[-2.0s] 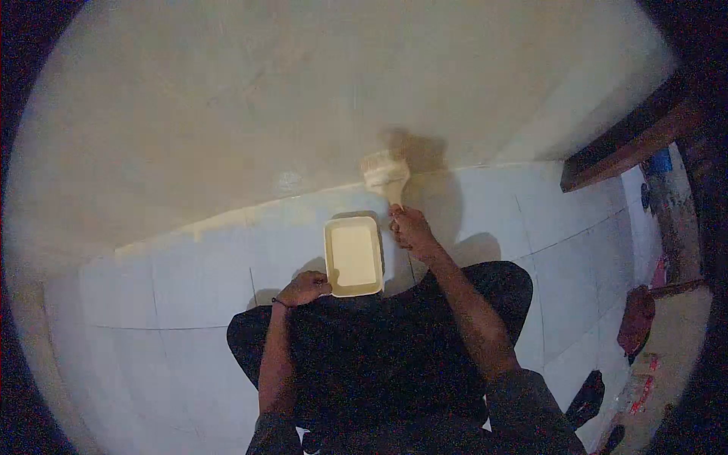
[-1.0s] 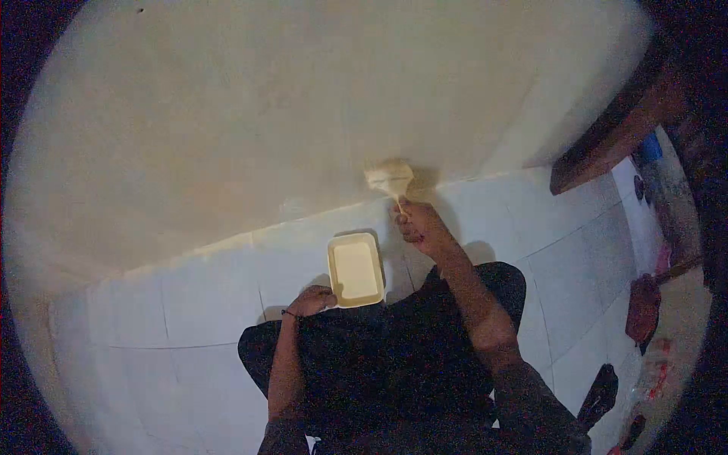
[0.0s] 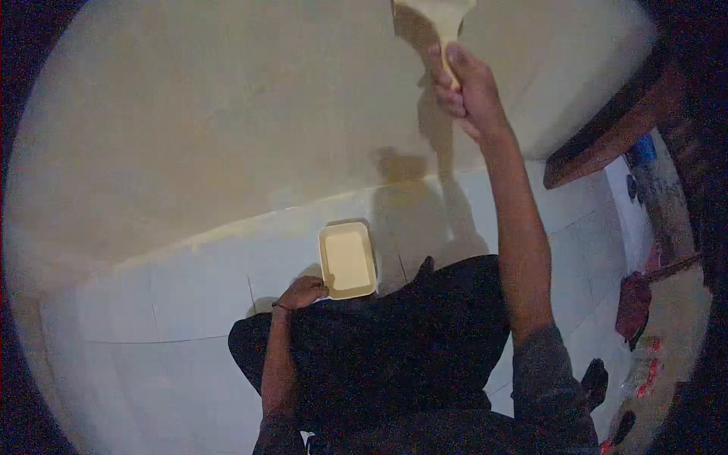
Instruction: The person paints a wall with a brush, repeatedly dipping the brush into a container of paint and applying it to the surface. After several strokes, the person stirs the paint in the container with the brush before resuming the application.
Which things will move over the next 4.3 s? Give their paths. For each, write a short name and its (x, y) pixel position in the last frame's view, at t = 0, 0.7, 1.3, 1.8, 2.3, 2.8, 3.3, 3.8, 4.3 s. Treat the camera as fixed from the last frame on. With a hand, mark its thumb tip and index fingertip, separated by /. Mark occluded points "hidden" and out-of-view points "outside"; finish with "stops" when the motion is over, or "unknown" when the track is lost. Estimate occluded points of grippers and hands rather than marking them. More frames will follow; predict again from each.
wide paint brush: (442, 18) (393, 178) (393, 203) (412, 144) outside (376, 104) (363, 194) (351, 186) (331, 39)
right hand: (453, 49)/(432, 54) (400, 201)/(394, 209) (400, 213)/(394, 223) (429, 160)/(419, 170) outside (390, 138)/(372, 144) (369, 216)/(366, 225) (358, 191)/(354, 199) (351, 65)/(334, 91)

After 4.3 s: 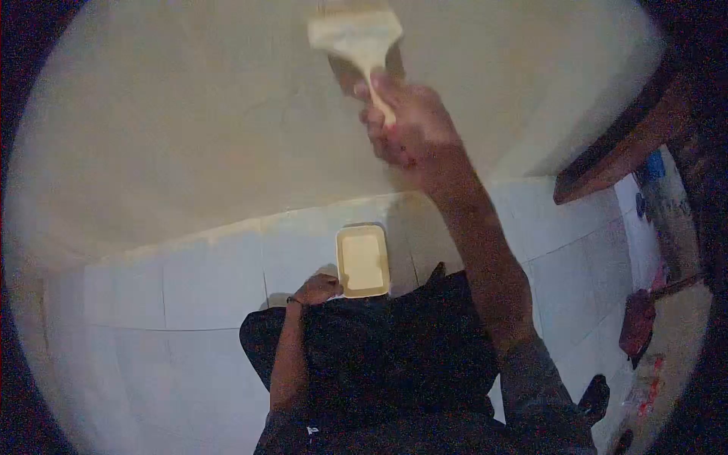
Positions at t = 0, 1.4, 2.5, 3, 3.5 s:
wide paint brush: (363, 48) (336, 195) (273, 46) (296, 195) (305, 221)
right hand: (381, 72)/(364, 95) (336, 204)/(335, 215) (269, 39)/(263, 58) (301, 212)/(300, 223) (309, 227)/(306, 236)

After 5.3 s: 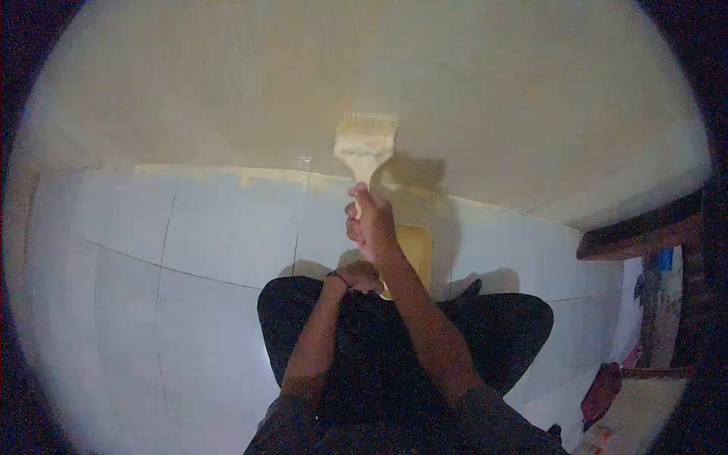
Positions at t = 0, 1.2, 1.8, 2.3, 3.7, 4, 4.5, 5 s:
wide paint brush: (364, 156) (352, 201) (349, 200) (372, 127) (334, 201) (339, 190) (356, 54) (353, 29)
left hand: (369, 299)/(372, 291) (358, 298)/(362, 292) (352, 299)/(357, 293) unknown
right hand: (360, 183)/(352, 194) (350, 216)/(343, 223) (347, 218)/(341, 222) (377, 160)/(361, 164) (331, 215)/(327, 220) (334, 206)/(329, 211) (357, 94)/(336, 104) (352, 61)/(332, 72)

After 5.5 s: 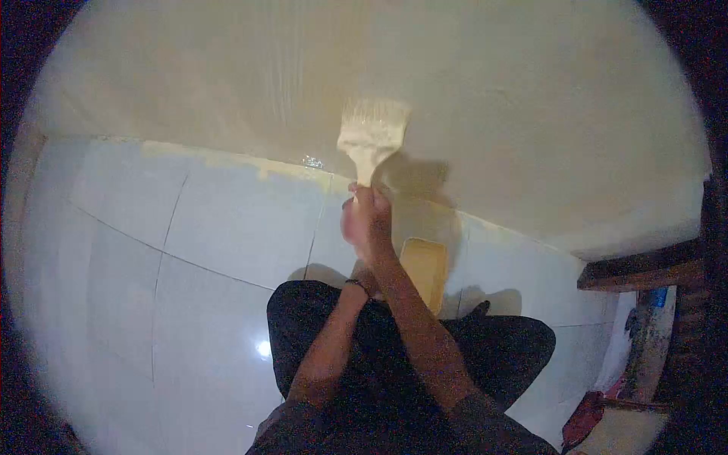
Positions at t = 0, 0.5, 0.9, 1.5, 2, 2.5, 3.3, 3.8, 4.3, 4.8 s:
wide paint brush: (369, 149) (401, 229) (443, 277) (436, 287) (434, 294) (431, 292) (425, 298) (425, 305) (430, 290) (422, 297)
rectangular paint tray: (422, 276) (422, 276) (423, 278) (431, 276) (431, 276) (429, 278) (425, 299) (423, 307) (424, 272) (423, 273)
left hand: (391, 294)/(390, 283) (390, 300)/(390, 288) (389, 305)/(390, 292) (398, 301)/(401, 290) (399, 302)/(399, 290) (396, 304)/(396, 293) (391, 322)/(396, 308) (389, 332)/(392, 319) (394, 297)/(394, 288) (396, 293)/(397, 283)
right hand: (356, 188)/(350, 191) (407, 272)/(402, 268) (451, 299)/(440, 302) (436, 309)/(427, 316) (432, 316)/(425, 322) (430, 316)/(421, 321) (422, 317)/(415, 320) (419, 332)/(413, 333) (430, 314)/(423, 318) (424, 314)/(414, 318)

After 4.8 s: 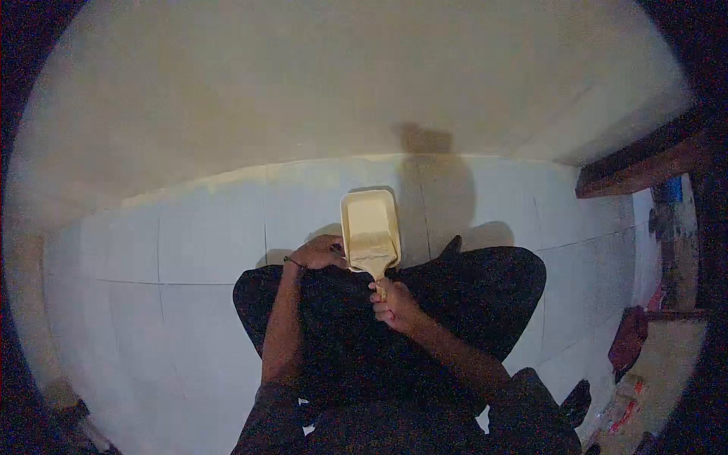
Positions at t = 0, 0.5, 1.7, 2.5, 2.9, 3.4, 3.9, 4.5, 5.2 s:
wide paint brush: (373, 257) (370, 237) (378, 226) (386, 215) (384, 224) (390, 219) (376, 233) stops
right hand: (379, 275)/(373, 282) (370, 260)/(367, 264) (382, 262)/(385, 263) (404, 251)/(413, 247) (400, 258)/(407, 256) (402, 257)/(409, 254) (389, 265)/(395, 267) (389, 274)/(392, 271) (394, 267)/(399, 269)

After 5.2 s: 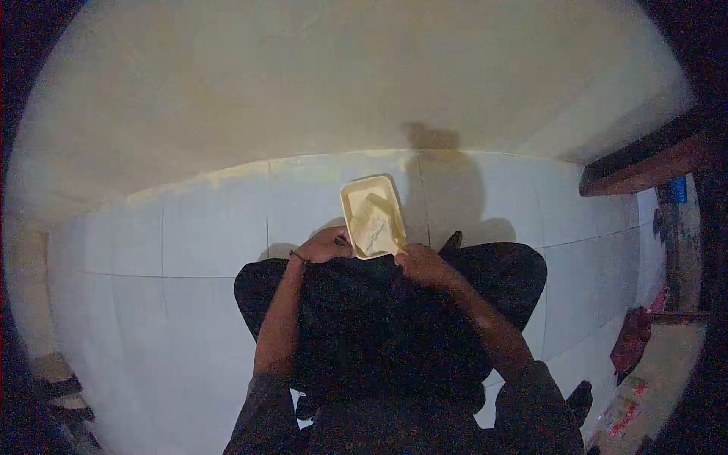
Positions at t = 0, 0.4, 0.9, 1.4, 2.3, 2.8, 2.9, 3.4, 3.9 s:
wide paint brush: (379, 230) (381, 220) (382, 219) (378, 220) (376, 207) (379, 216) stops
right hand: (399, 259)/(404, 261) (395, 248)/(398, 255) (398, 244)/(397, 252) (395, 240)/(391, 248) (388, 218)/(381, 225) (391, 233)/(385, 240) (390, 233)/(383, 240) (388, 234)/(382, 241) (384, 239)/(378, 245)

